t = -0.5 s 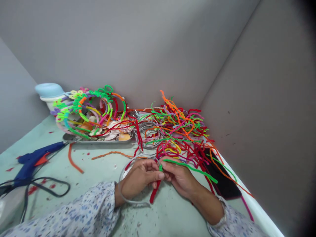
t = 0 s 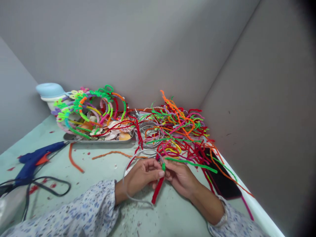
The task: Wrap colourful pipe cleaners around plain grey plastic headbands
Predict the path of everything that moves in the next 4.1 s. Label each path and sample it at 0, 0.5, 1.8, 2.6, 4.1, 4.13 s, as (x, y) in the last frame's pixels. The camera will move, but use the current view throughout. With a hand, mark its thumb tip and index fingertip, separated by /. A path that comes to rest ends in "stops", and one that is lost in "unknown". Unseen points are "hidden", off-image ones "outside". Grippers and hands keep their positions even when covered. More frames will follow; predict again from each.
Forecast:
grey plastic headband with red-wrapped end: (130, 161) (161, 126) (129, 157) (147, 143) (169, 145) (169, 145)
green pipe cleaner: (189, 163) (202, 160) (193, 177) (192, 165) (198, 162) (198, 162)
left hand: (166, 172)/(161, 174) (161, 161)/(160, 172) (164, 174)/(161, 175) (162, 179)/(163, 182) (167, 178)/(167, 182) (167, 178)/(167, 182)
right hand: (164, 161)/(165, 167) (176, 149)/(178, 151) (163, 164)/(161, 169) (166, 169)/(163, 172) (169, 168)/(166, 172) (169, 168)/(166, 172)

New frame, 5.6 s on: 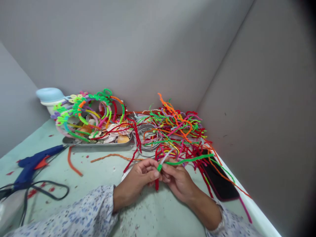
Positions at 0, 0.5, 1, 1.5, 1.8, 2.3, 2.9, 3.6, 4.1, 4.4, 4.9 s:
grey plastic headband with red-wrapped end: (171, 151) (175, 155) (177, 157) (177, 159) (178, 158) (180, 160) (181, 162) (173, 158) (181, 167) (183, 172) (184, 172)
green pipe cleaner: (187, 161) (186, 166) (181, 167) (178, 169) (179, 168) (181, 168) (184, 173) (169, 159) (153, 143) (161, 148) (173, 164)
left hand: (161, 172)/(159, 170) (159, 167)/(160, 170) (158, 165)/(157, 168) (159, 164)/(157, 165) (159, 166)/(157, 163) (159, 165)/(157, 163) (160, 166)/(158, 164) (153, 159)/(151, 162) (149, 155)/(147, 158) (151, 158)/(150, 161) (152, 159)/(150, 162)
right hand: (163, 165)/(164, 169) (161, 165)/(160, 167) (160, 166)/(160, 168) (161, 165)/(160, 167) (161, 166)/(160, 167) (161, 165)/(160, 167) (162, 164)/(161, 168) (162, 168)/(162, 158) (178, 151)/(171, 152) (159, 164)/(159, 159) (160, 164)/(160, 167)

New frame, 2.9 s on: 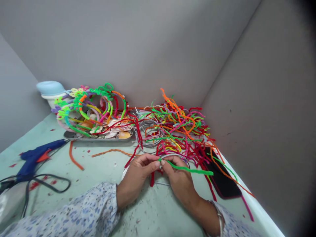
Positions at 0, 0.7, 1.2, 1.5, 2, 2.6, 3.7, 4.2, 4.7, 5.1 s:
grey plastic headband with red-wrapped end: (184, 159) (175, 155) (183, 164) (186, 170) (186, 169) (186, 171) (154, 179) (158, 177) (155, 181) (148, 184)
green pipe cleaner: (187, 170) (171, 155) (155, 139) (162, 145) (175, 161) (175, 153) (158, 147) (158, 145) (166, 147) (168, 145)
left hand: (161, 162)/(160, 160) (155, 156)/(153, 158) (151, 151)/(149, 154) (153, 154)/(151, 157) (153, 155)/(151, 158) (154, 154)/(152, 159) (157, 157)/(158, 163) (155, 157)/(153, 160) (154, 159)/(151, 164) (153, 160)/(150, 164)
right hand: (163, 160)/(162, 164) (163, 165)/(163, 154) (180, 148)/(173, 149) (161, 161)/(160, 156) (161, 161)/(161, 164) (166, 151)/(164, 153) (151, 170)/(149, 171) (154, 170)/(153, 171) (156, 173)/(156, 176) (156, 174)/(157, 178)

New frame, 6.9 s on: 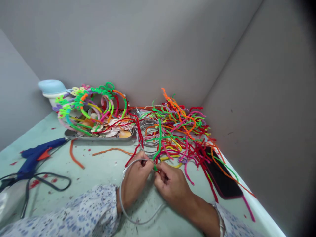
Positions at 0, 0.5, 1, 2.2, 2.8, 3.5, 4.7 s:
grey plastic headband with red-wrapped end: (120, 194) (122, 191) (123, 190) (119, 195) (117, 196) (116, 196) (136, 177)
green pipe cleaner: (160, 142) (160, 141) (161, 140) (159, 141) (158, 143) (162, 143) (170, 135)
left hand: (149, 161)/(149, 166) (151, 159)/(151, 164) (153, 157)/(150, 166) (150, 161)/(147, 169) (149, 161)/(144, 168) (149, 162)/(145, 171) (151, 149)/(151, 150)
right hand: (159, 174)/(159, 179) (160, 173)/(157, 175) (160, 172)/(158, 174) (160, 173)/(158, 177) (159, 174)/(158, 179) (158, 176)/(155, 176) (166, 159)/(164, 157)

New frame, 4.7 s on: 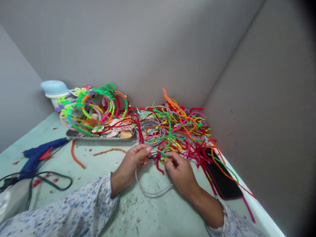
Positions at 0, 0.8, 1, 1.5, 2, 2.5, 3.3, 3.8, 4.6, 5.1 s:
grey plastic headband with red-wrapped end: (137, 176) (137, 179) (138, 180) (138, 182) (139, 181) (139, 181) (140, 183) (139, 184) stops
green pipe cleaner: (170, 136) (169, 135) (169, 135) (169, 135) (164, 136) (161, 137) (149, 143) (150, 141) (144, 154) (144, 155)
left hand: (151, 149)/(152, 150) (154, 151)/(151, 154) (154, 151)/(152, 155) (155, 151)/(151, 155) (154, 151)/(152, 156) (155, 152)/(152, 157) stops

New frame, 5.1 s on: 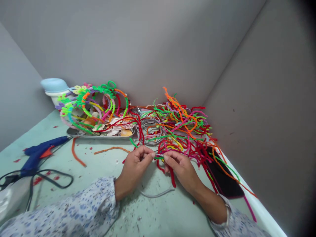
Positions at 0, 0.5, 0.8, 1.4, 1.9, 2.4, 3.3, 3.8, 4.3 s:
green pipe cleaner: (145, 153) (153, 160) (154, 161) (153, 160) (153, 159) (151, 158) (153, 158) (152, 154) (158, 167)
left hand: (155, 153)/(154, 157) (156, 153)/(155, 157) (156, 154)/(155, 158) (155, 152)/(154, 155) (155, 152)/(155, 157) (153, 150)/(153, 154) (155, 152)/(156, 156) (152, 154)/(153, 150) (153, 152)/(155, 150)
right hand: (165, 155)/(164, 161) (165, 155)/(165, 165) (166, 155)/(165, 164) (166, 154)/(165, 161) (166, 155)/(165, 162) (164, 159)/(162, 158) (167, 160)/(165, 159) (170, 157)/(167, 157) (171, 156)/(167, 155)

